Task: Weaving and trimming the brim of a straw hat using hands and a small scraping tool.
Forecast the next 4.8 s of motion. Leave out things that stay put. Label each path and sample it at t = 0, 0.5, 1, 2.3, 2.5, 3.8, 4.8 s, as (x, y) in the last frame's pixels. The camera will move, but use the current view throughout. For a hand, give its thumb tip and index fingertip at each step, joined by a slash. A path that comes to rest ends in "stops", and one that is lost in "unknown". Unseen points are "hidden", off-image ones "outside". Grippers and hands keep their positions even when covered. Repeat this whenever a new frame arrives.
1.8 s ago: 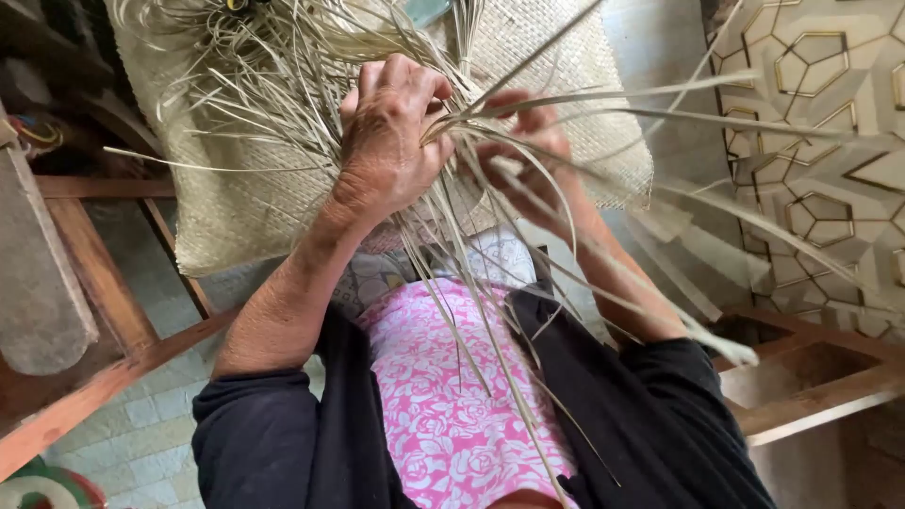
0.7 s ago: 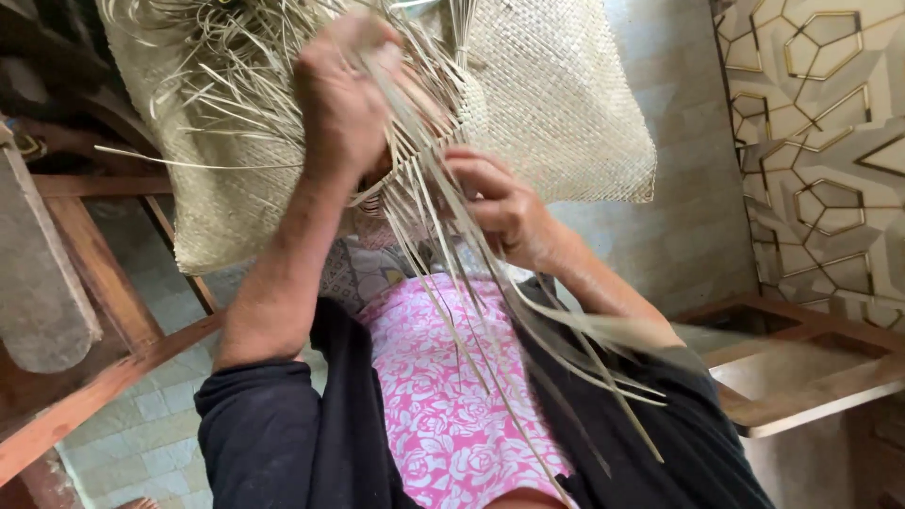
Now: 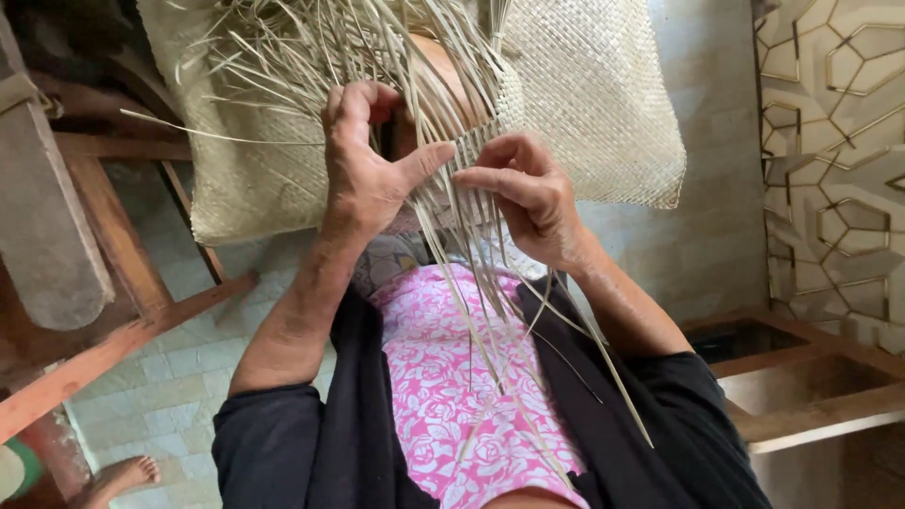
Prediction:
partly woven straw hat with loose strands: (441, 141) (434, 139) (457, 127) (449, 133) (454, 138) (441, 136) (439, 142)
left hand: (453, 149)/(396, 106) (386, 54)/(360, 77) (508, 156)/(506, 107) (519, 181)/(500, 118) (512, 151)/(513, 121) (306, 168)/(309, 172) (404, 158)/(387, 169)
right hand: (488, 180)/(457, 177) (473, 180)/(439, 186) (511, 199)/(497, 238) (505, 112)/(510, 118) (485, 168)/(482, 157) (486, 156)/(481, 119) (485, 156)/(502, 92)

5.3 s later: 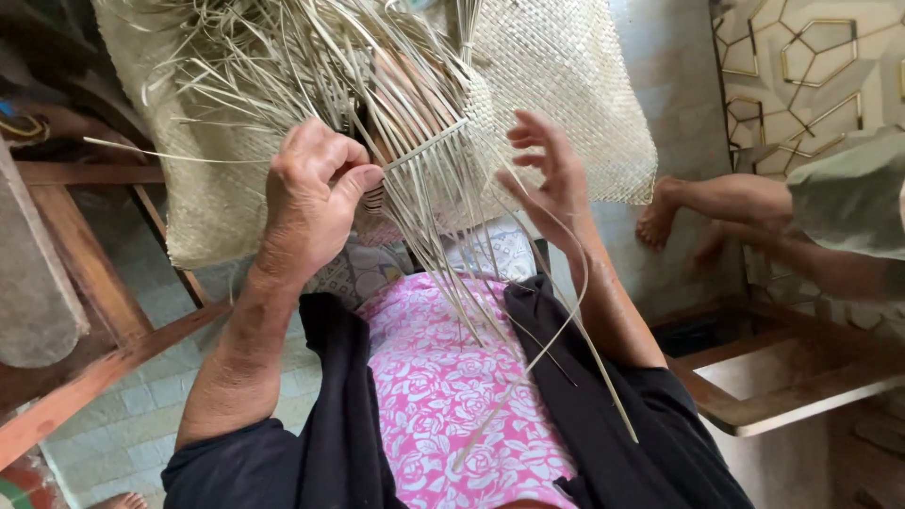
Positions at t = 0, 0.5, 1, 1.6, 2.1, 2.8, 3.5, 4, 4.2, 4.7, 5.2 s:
partly woven straw hat with loose strands: (420, 144) (419, 144) (392, 157) (390, 157) (401, 158) (405, 155) (411, 151) stops
left hand: (382, 164)/(363, 170) (381, 167)/(369, 174) (379, 173)/(374, 101) (382, 173)/(358, 145) (388, 167)/(364, 143) (397, 159)/(366, 143) (403, 160)/(363, 59) (398, 149)/(376, 98) (401, 157)/(374, 83) (411, 151)/(381, 89) (411, 151)/(381, 81)
right hand: (495, 169)/(521, 111) (451, 214)/(505, 109) (400, 170)/(402, 143) (375, 157)/(384, 163) (391, 175)/(417, 169) (405, 200)/(414, 185) (411, 116)/(403, 69) (417, 184)/(412, 168) (397, 145)/(395, 119) (396, 152)/(412, 147) (426, 168)/(430, 160)

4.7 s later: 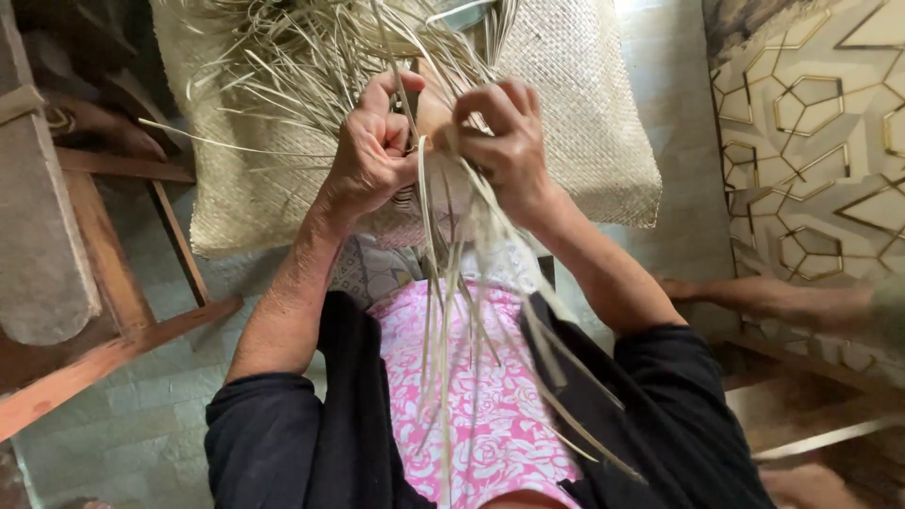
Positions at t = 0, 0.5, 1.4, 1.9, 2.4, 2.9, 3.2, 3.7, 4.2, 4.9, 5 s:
left hand: (443, 147)/(421, 89) (441, 148)/(421, 82) (461, 138)/(407, 71) (474, 135)/(411, 56) (471, 132)/(408, 46) (483, 142)/(422, 55) (461, 142)/(475, 38) (475, 123)/(451, 72) (464, 116)/(449, 70) (464, 117)/(445, 81) (466, 118)/(448, 85)
right hand: (428, 148)/(443, 145) (454, 165)/(459, 157) (442, 121)/(451, 109) (449, 146)/(456, 124) (466, 167)/(464, 151) (466, 113)/(483, 73) (470, 100)/(464, 98) (476, 143)/(496, 124) (482, 143)/(495, 151) (504, 139)/(516, 76) (496, 139)/(519, 82)

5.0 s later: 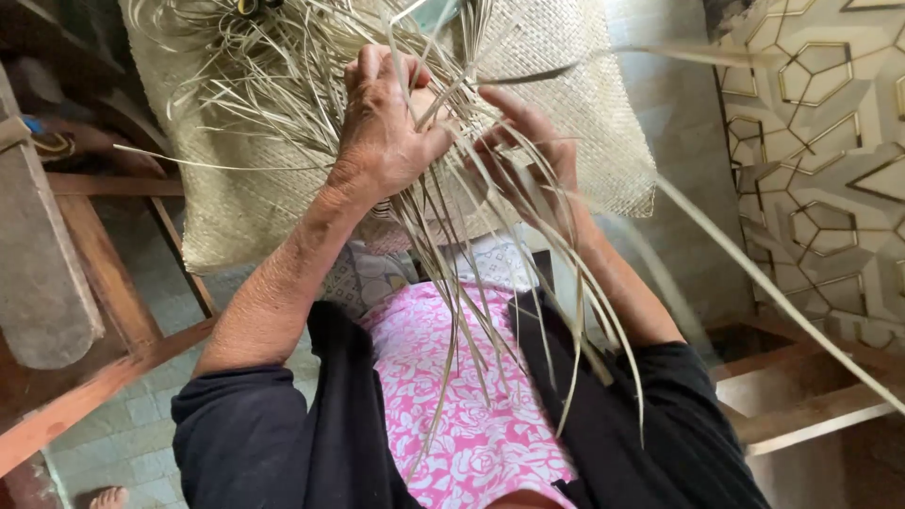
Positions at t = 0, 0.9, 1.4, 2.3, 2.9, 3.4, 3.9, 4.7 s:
left hand: (442, 125)/(421, 93) (451, 126)/(389, 70) (446, 135)/(456, 66) (450, 126)/(444, 87) (438, 120)/(450, 79) (464, 132)/(445, 68) (475, 125)/(464, 107) outside
right hand: (472, 146)/(489, 87) (479, 111)/(457, 97) (467, 110)/(459, 110) (468, 144)/(472, 142) (474, 142)/(475, 143) (455, 112)/(452, 107) (477, 143)/(478, 137) (487, 209)/(460, 219)

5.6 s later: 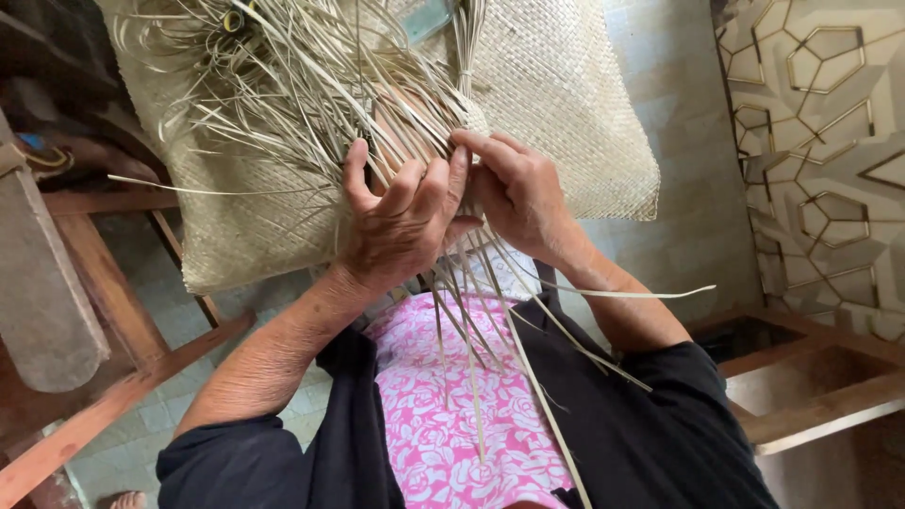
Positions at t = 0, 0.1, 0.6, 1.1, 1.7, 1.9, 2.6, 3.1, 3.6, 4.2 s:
partly woven straw hat with loose strands: (420, 167) (418, 168) (418, 176) (422, 172) (423, 176) (424, 178) (399, 175) (411, 180) (407, 180) (416, 180)
left hand: (481, 214)/(465, 154) (477, 214)/(461, 158) (492, 202)/(455, 149) (466, 212)/(445, 247) (465, 132)/(471, 134) (428, 151)/(433, 167) (242, 208)/(246, 149) (398, 189)/(365, 192) (377, 189)/(364, 195) (387, 189)/(364, 200)
right hand: (481, 164)/(452, 132) (478, 173)/(457, 137) (470, 147)/(476, 151) (498, 141)/(519, 95) (471, 189)/(490, 155) (466, 176)/(481, 160) (456, 184)/(442, 157) (447, 188)/(440, 159) (457, 187)/(445, 156) (470, 226)/(501, 129)

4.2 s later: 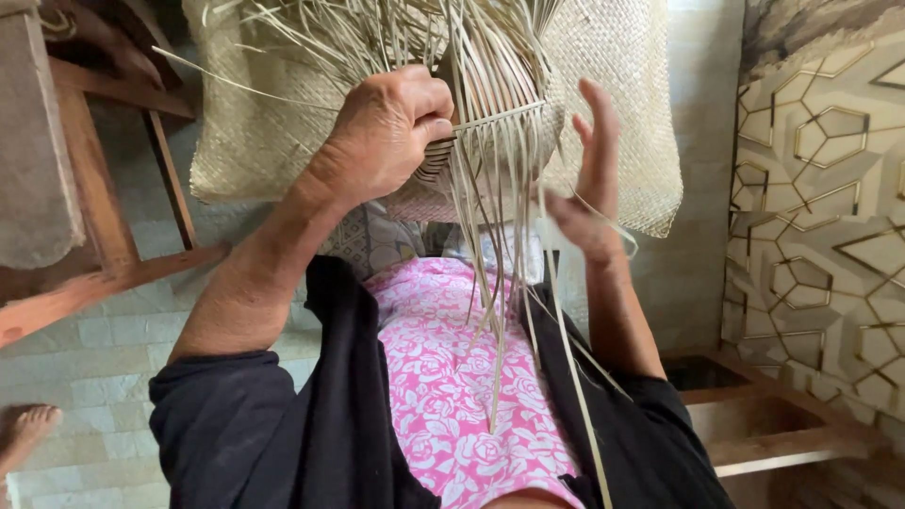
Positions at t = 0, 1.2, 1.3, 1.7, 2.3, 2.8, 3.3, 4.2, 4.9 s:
partly woven straw hat with loose strands: (488, 127) (469, 129) (470, 128) (471, 126) (473, 125) stops
left hand: (454, 130)/(432, 133) (467, 127)/(446, 75) (460, 128)/(447, 79) (473, 132)/(449, 89) (488, 126)/(454, 88) (487, 120)/(455, 87) (487, 126)/(467, 13) (493, 119)/(446, 14) (506, 111)/(446, 13)
right hand: (533, 185)/(596, 93) (450, 125)/(458, 111) (508, 88)/(493, 57) (491, 87)/(488, 80) (492, 88)/(500, 81) (492, 116)/(500, 114) (495, 87)/(489, 62) (505, 151)/(509, 133) (497, 149)/(501, 132)

